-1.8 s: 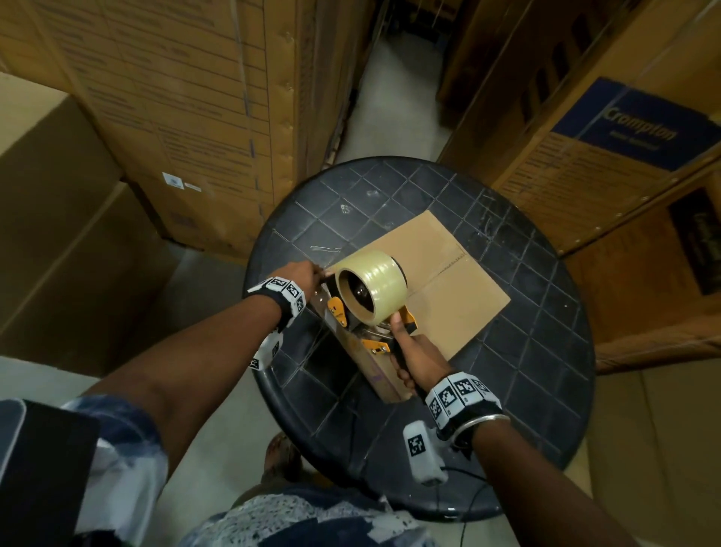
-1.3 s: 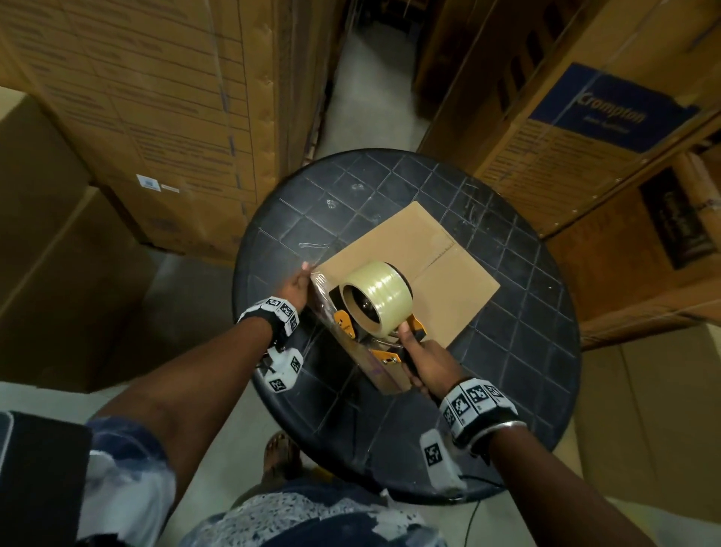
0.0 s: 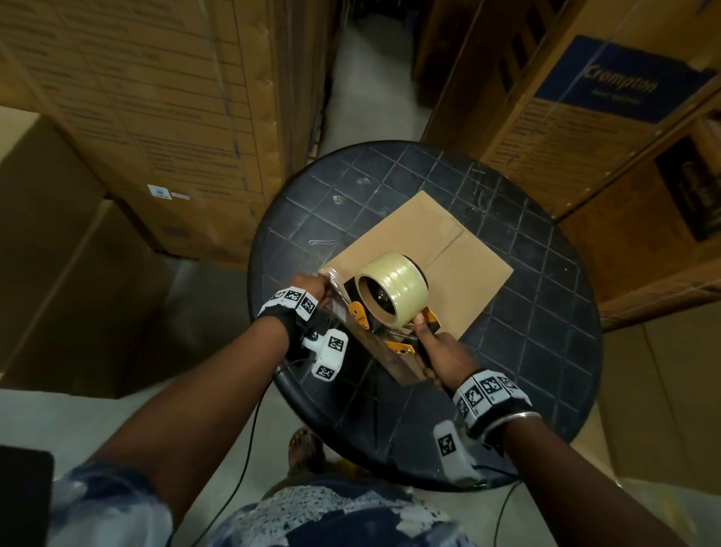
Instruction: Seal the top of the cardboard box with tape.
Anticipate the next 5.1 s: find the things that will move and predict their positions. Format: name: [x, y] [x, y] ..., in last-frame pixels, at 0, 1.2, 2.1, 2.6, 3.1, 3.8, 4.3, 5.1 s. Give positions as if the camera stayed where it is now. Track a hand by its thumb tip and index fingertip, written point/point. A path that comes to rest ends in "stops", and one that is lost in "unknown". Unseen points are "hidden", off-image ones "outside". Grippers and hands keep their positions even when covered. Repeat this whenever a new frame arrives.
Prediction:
small brown cardboard box: [417, 276] [426, 275] [427, 275] [428, 275] [427, 272] [437, 260] stops
orange tape dispenser with tape roll: [390, 306] [397, 308] [435, 344] [441, 350] [466, 367] [455, 340] [462, 344] [477, 358]
left hand: [328, 280]/[329, 290] [331, 294]/[336, 273] [348, 314]/[344, 309] [352, 304]/[350, 308] [369, 306]/[342, 309] [384, 308]/[370, 306] [389, 313]/[377, 315] [407, 341]/[406, 321]
right hand: [414, 313]/[421, 367] [422, 319]/[420, 366] [464, 357]/[457, 396] [470, 364]/[459, 392] [502, 384]/[487, 424] [489, 357]/[471, 396] [498, 362]/[477, 401] [513, 373]/[494, 413]

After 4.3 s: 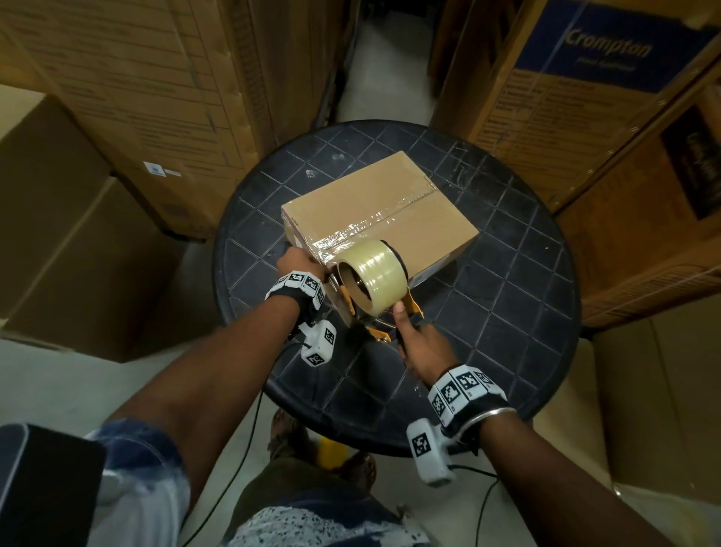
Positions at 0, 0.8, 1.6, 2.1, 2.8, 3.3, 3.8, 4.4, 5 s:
small brown cardboard box: [380, 222] [379, 221] [378, 222] [377, 222] [378, 224] [374, 226] [373, 230] [374, 233] [372, 236]
orange tape dispenser with tape roll: [374, 290] [388, 305] [392, 312] [403, 330] [411, 346] [412, 346] [409, 342] [455, 335] [471, 313]
left hand: [331, 271]/[320, 273] [342, 297]/[346, 279] [337, 289]/[348, 267] [343, 285]/[347, 264] [371, 319]/[389, 299] [374, 329]/[388, 309] [386, 323]/[387, 282] [382, 323]/[378, 320] [394, 322]/[404, 264]
right hand: [396, 303]/[395, 353] [413, 315]/[410, 364] [415, 329]/[414, 372] [426, 347]/[427, 388] [440, 367]/[436, 397] [437, 366]/[437, 404] [434, 358]/[428, 393] [474, 352]/[461, 395] [488, 331]/[459, 371]

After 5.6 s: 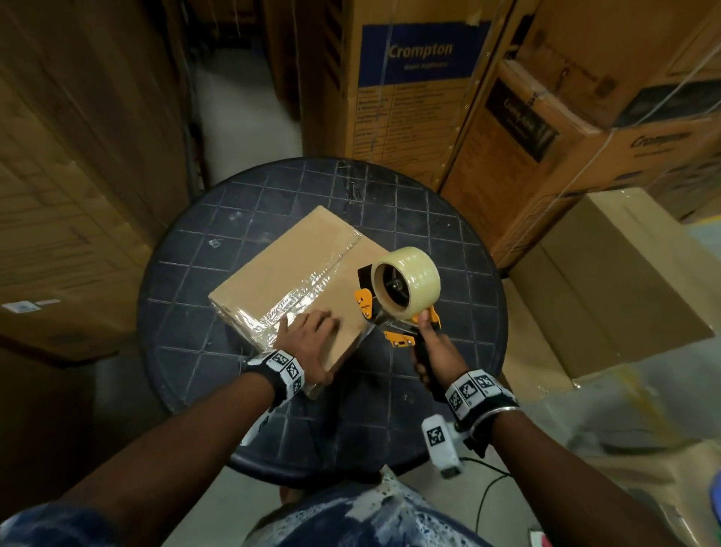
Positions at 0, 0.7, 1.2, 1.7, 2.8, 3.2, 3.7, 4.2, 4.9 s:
small brown cardboard box: [304, 288] [304, 325] [298, 334] stops
orange tape dispenser with tape roll: [401, 299] [323, 301] [341, 272] [376, 247] [410, 232] [404, 229] [389, 230] [387, 229] [390, 237]
left hand: [334, 378]/[338, 316] [277, 354]/[292, 346] [291, 265]/[301, 270] [314, 261]/[322, 257] [355, 240]/[358, 243] [347, 221]/[350, 226] [339, 223]/[340, 226] [340, 232]/[334, 237] [346, 236]/[334, 242]
right hand: [421, 307]/[413, 359] [344, 306]/[338, 361] [364, 281]/[343, 334] [398, 258]/[370, 312] [427, 238]/[410, 288] [418, 237]/[405, 286] [400, 237]/[386, 283] [398, 235]/[385, 284] [404, 240]/[395, 290]

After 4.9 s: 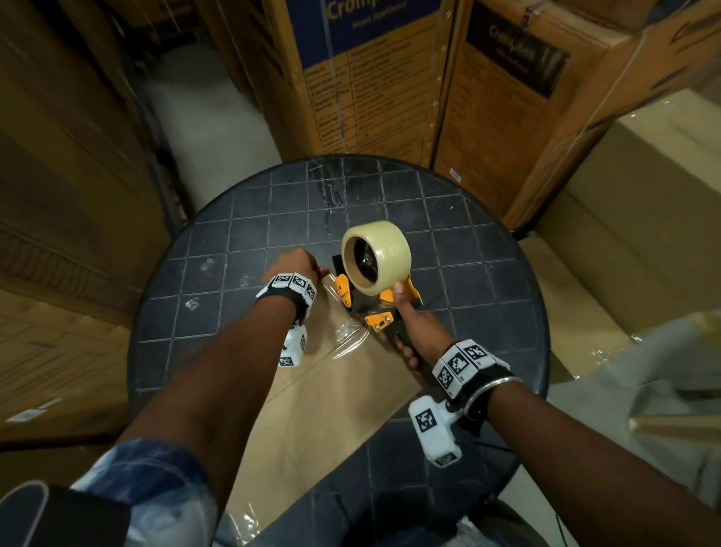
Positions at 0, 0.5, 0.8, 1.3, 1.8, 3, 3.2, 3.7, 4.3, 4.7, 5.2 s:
small brown cardboard box: [308, 389] [308, 389] [308, 389] [302, 389] [297, 389] [282, 379] [282, 378] [279, 377] [258, 362] stops
orange tape dispenser with tape roll: [375, 277] [398, 295] [400, 295] [416, 316] [424, 325] [427, 335] [427, 335] [437, 349] [405, 323] [415, 340] [431, 358]
left hand: [329, 268]/[317, 279] [327, 271]/[341, 262] [339, 291]/[344, 278] [338, 282]/[344, 280] [370, 322]/[374, 313] [371, 330]/[374, 323] [370, 332]/[373, 321] [364, 330]/[376, 333] [354, 330]/[356, 317] [354, 329]/[360, 309] [377, 338]/[382, 330]
right hand: [393, 281]/[398, 342] [420, 301]/[416, 366] [421, 301]/[416, 365] [440, 324]/[434, 387] [449, 333]/[443, 400] [456, 343]/[451, 406] [456, 344]/[452, 406] [468, 361]/[466, 423] [429, 332]/[425, 383] [442, 356]/[454, 408] [460, 375]/[470, 426]

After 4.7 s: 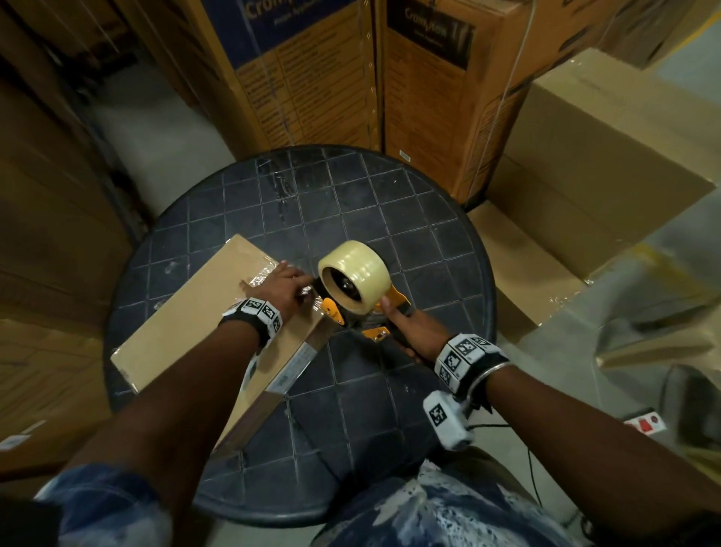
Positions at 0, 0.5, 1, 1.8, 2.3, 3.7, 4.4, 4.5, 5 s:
small brown cardboard box: [224, 339] [227, 341] [224, 341] [224, 341] [227, 333] [233, 327] [238, 335] stops
orange tape dispenser with tape roll: [356, 291] [374, 307] [378, 306] [370, 319] [372, 314] [406, 270] [412, 276] [412, 276] [415, 270]
left hand: [309, 297]/[314, 280] [331, 302]/[338, 297] [337, 315]/[339, 309] [336, 325]/[343, 304] [338, 321]/[344, 308] [338, 303]/[333, 287] [328, 305]/[308, 283] [320, 306]/[297, 285] [317, 311]/[297, 289]
right hand: [380, 299]/[400, 346] [399, 315]/[417, 359] [403, 314]/[421, 357] [392, 321]/[414, 363] [398, 316]/[419, 355] [421, 270]/[415, 319] [435, 277]/[436, 305] [434, 279]/[439, 298] [347, 299]/[340, 321]

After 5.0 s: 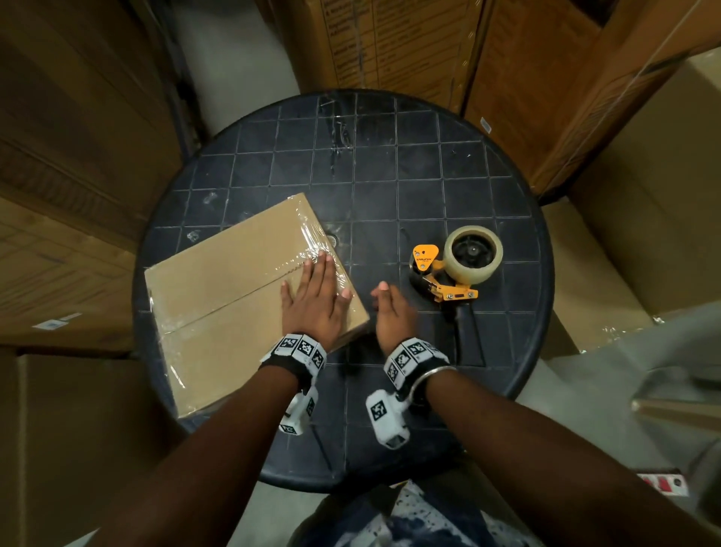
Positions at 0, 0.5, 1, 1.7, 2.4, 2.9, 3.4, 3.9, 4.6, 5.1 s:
small brown cardboard box: [249, 301] [251, 296] [248, 300] [248, 303] [250, 297] [264, 296] [266, 298] [262, 299] [248, 303] [246, 306]
left hand: [345, 287]/[329, 258] [345, 288]/[329, 258] [345, 288]/[329, 258] [315, 264]/[317, 242] [300, 231]/[310, 220] [301, 204]/[301, 190] [311, 199]/[310, 205] [309, 210]/[312, 200] [273, 313]/[263, 277] [221, 344]/[198, 316]
right hand: [380, 282]/[367, 302] [387, 292]/[364, 305] [366, 293]/[353, 292] [350, 300]/[351, 262] [325, 260]/[329, 228] [317, 253]/[312, 221] [318, 249]/[317, 218] [317, 249]/[312, 226] [303, 294]/[311, 251] [298, 298]/[312, 253]

